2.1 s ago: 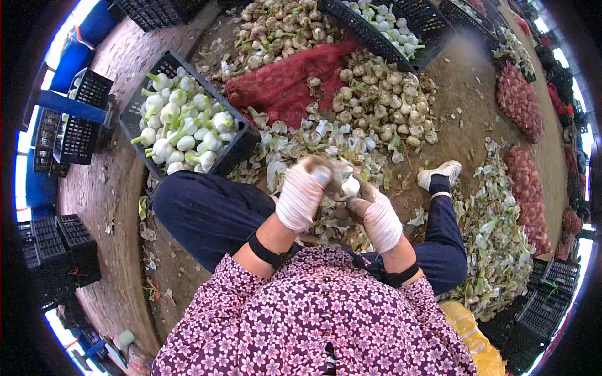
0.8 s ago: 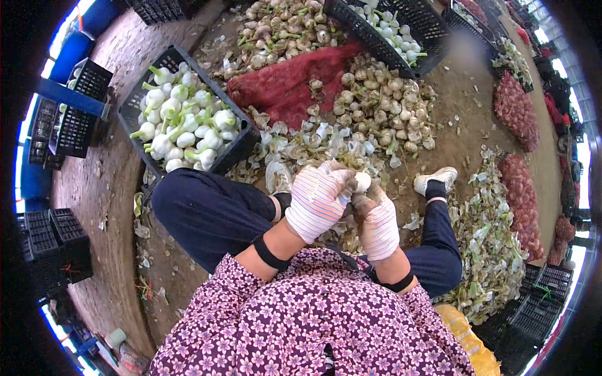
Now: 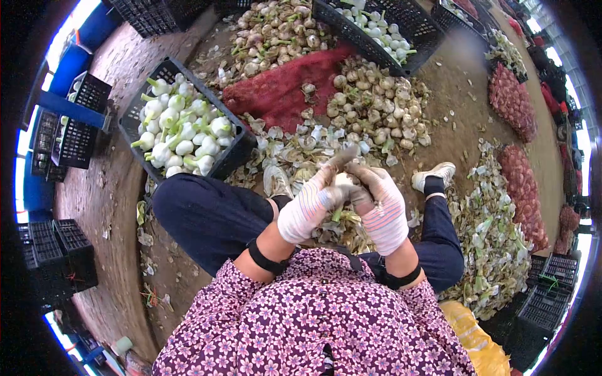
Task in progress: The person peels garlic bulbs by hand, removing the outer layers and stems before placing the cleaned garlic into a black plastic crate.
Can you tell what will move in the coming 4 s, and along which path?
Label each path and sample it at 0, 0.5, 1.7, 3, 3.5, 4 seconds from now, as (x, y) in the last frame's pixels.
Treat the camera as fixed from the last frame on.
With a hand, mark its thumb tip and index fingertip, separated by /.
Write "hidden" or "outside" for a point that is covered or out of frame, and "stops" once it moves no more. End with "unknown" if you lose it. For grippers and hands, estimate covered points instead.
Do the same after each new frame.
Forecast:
garlic bulb: (343, 182) (351, 197) hidden hidden hidden hidden
garlic bulb: hidden hidden (343, 117) (368, 177) (363, 189) (366, 202)
left hand: (351, 187)/(353, 159) (354, 215)/(358, 151) (317, 143)/(323, 147) (355, 198)/(374, 151) (375, 219)/(364, 161) (379, 228)/(372, 173)
right hand: (353, 191)/(355, 167) (364, 177)/(357, 172) (343, 113)/(348, 102) (377, 172)/(365, 165) (389, 192)/(373, 179) (387, 210)/(374, 192)

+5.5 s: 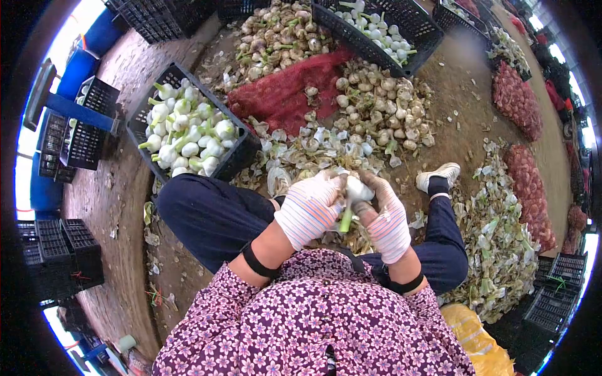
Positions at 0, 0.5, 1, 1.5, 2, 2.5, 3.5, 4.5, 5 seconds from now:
garlic bulb: (356, 190) (342, 180) (343, 177) (384, 35) hidden hidden hidden hidden hidden
garlic bulb: (310, 117) (310, 117) (310, 117) (310, 117) (320, 133) (336, 159) (337, 174) (355, 180) (357, 196)
left hand: (341, 199)/(343, 183) (331, 177)/(333, 175) (325, 162)/(324, 151) (318, 149)/(324, 157) (316, 153)/(315, 150) (342, 164)/(330, 134) (330, 163)/(333, 160) (355, 195)/(354, 157) (342, 196)/(344, 185)
right hand: (355, 203)/(361, 177) (357, 198)/(355, 171) (349, 192)/(348, 164) (385, 56)/(381, 52) (315, 122)/(308, 117) (344, 133)/(335, 136) (357, 183)/(354, 169) (368, 183)/(359, 159) (360, 203)/(357, 174)

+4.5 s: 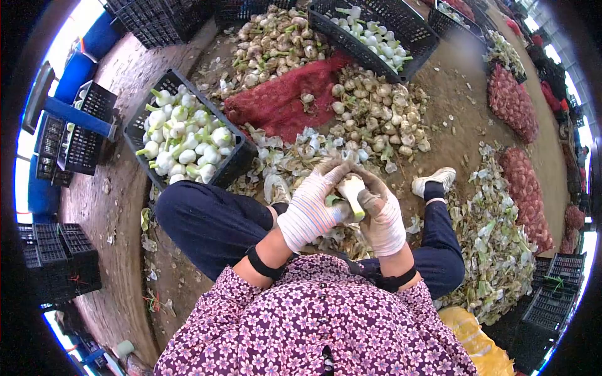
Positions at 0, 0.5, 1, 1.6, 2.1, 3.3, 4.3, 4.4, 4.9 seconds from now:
garlic bulb: (351, 187) (352, 203) (349, 206) (347, 203) (351, 201) (337, 189) (343, 192) (348, 197) (340, 183)
left hand: (351, 203)/(350, 166) (338, 203)/(340, 193) (333, 214)/(334, 204) (327, 205)/(331, 197) (336, 205)/(341, 192) (337, 197)/(332, 193) (346, 199)/(339, 176) (345, 195)/(340, 178) (334, 186)/(332, 171)
right hand: (363, 191)/(355, 168) (356, 211)/(353, 182) (350, 216)/(349, 188) (349, 210)/(347, 184) (354, 210)/(351, 182) (349, 200)/(347, 180) (355, 178)/(349, 171) (361, 170)/(351, 167) (347, 192)/(351, 183)

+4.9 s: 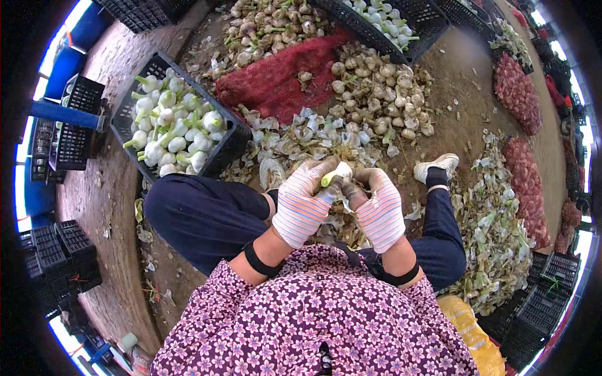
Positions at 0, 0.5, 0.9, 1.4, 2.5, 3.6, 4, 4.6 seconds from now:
garlic bulb: (341, 174) (336, 173) (340, 182) (310, 176) (314, 181) (318, 205) (320, 196) (319, 198)
left hand: (336, 180)/(334, 162) (329, 175)/(328, 161) (333, 185)/(334, 170) (315, 176)/(327, 172) (317, 184)/(315, 176) (300, 163)/(324, 156) (309, 162)/(318, 155) (317, 167)/(324, 170)
right hand: (350, 187)/(355, 177) (346, 192)/(351, 168) (341, 203)/(337, 169) (363, 194)/(359, 158) (364, 184)/(321, 169) (335, 211)/(323, 172) (328, 211)/(333, 170) (325, 213)/(326, 182)

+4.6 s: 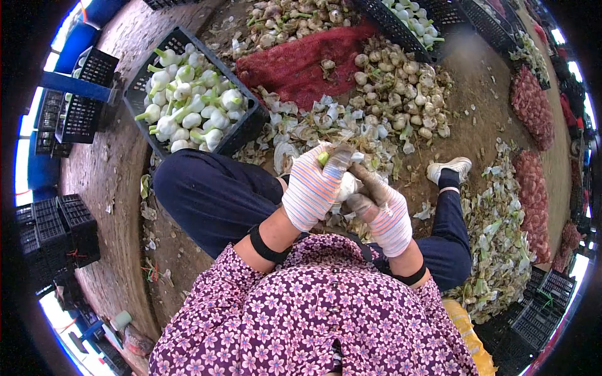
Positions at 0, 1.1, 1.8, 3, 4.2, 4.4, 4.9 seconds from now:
garlic bulb: (345, 185) (336, 167) (334, 143) (336, 141) (382, 49) outside hidden
left hand: (347, 153)/(353, 157) (338, 144)/(339, 123) (324, 125)/(337, 129) (327, 125)/(342, 124) (379, 33)/(381, 43) (400, 32)/(390, 34) (371, 131)/(358, 121)
right hand: (350, 201)/(352, 170) (386, 153)/(392, 132) (359, 146)/(362, 133) (371, 146)/(369, 140) (381, 135)/(382, 126) (371, 128)/(375, 124) (384, 144)/(386, 129)

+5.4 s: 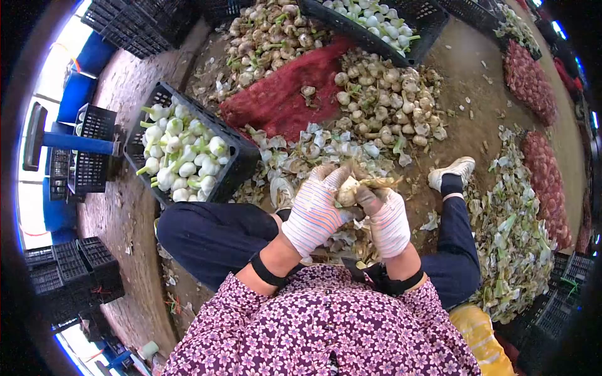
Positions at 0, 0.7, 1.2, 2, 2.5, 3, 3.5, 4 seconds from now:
garlic bulb: (348, 192) (341, 209) (339, 196) (336, 204) (338, 198) (335, 197) (235, 149) hidden
left hand: (354, 211)/(347, 166) (355, 233)/(343, 189) (343, 198)/(340, 179) (350, 225)/(351, 184) (345, 221)/(339, 176) (330, 197)/(334, 176) (205, 152)/(220, 132) (342, 159)/(322, 143)
right hand: (357, 189)/(353, 180) (363, 210)/(349, 197) (357, 203)/(353, 191) (355, 215)/(345, 192) (360, 201)/(356, 197) (395, 174)/(400, 167) (375, 161)/(376, 149) (371, 125)/(371, 122)

